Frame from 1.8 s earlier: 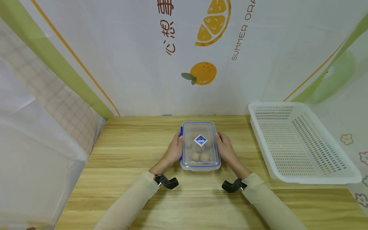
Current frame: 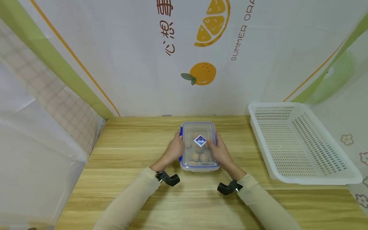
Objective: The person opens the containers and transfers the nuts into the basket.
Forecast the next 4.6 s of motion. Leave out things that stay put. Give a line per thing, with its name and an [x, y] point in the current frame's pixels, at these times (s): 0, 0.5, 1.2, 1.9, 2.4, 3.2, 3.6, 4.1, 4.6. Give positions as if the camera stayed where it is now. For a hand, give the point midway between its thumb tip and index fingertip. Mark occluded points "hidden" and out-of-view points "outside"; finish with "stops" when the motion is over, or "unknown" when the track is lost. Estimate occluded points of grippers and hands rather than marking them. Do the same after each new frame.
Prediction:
right hand: [210, 134] [209, 134] [209, 134] [209, 135] [211, 135] [212, 142] [212, 142] [212, 142] [212, 139]

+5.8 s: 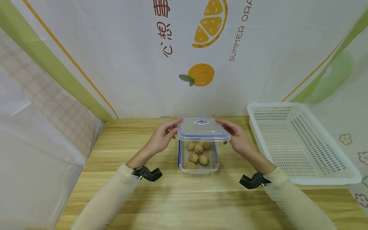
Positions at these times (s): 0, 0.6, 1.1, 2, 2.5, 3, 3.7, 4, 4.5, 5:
clear plastic lid with blue seal: [202, 128] [198, 121] [192, 128] [157, 140] [150, 146] [149, 151] stops
left hand: [177, 124] [175, 119] [169, 120] [134, 134] [129, 142] [126, 146] [125, 151] [126, 151] [126, 152] [125, 148]
right hand: [217, 127] [213, 122] [207, 120] [170, 132] [163, 143] unknown

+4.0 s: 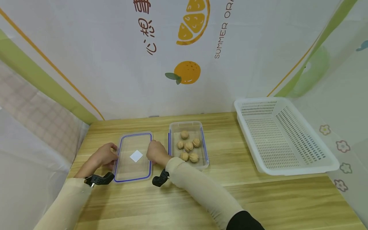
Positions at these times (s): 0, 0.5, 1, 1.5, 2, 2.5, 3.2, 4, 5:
left hand: [114, 154] [114, 155] [112, 151] [113, 145] [127, 140] [144, 137] [164, 139] [168, 143] [168, 143]
right hand: [149, 152] [149, 147] [145, 149] [144, 144] [156, 138] [172, 134] [181, 130] [180, 131] [179, 135]

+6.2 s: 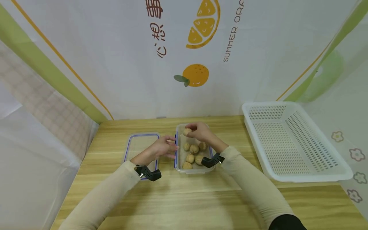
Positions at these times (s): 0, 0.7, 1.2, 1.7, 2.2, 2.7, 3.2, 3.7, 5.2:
walnut: [187, 132] [198, 122] [211, 114] [230, 106] [245, 104] [254, 108] [256, 115] [254, 121] [253, 122]
right hand: [183, 131] [194, 122] [207, 113] [227, 105] [242, 103] [252, 106] [254, 115] [252, 121] [249, 122]

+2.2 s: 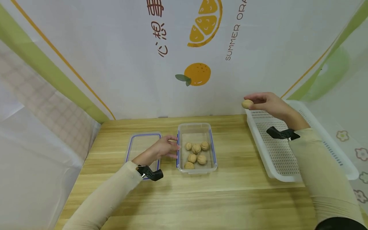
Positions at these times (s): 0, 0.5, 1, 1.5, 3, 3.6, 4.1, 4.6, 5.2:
walnut: [247, 103] [257, 107] [259, 114] [256, 120] stops
right hand: [245, 103] [254, 105] [257, 114] [255, 120] [251, 121] [255, 114] [255, 110] [250, 112] [236, 119]

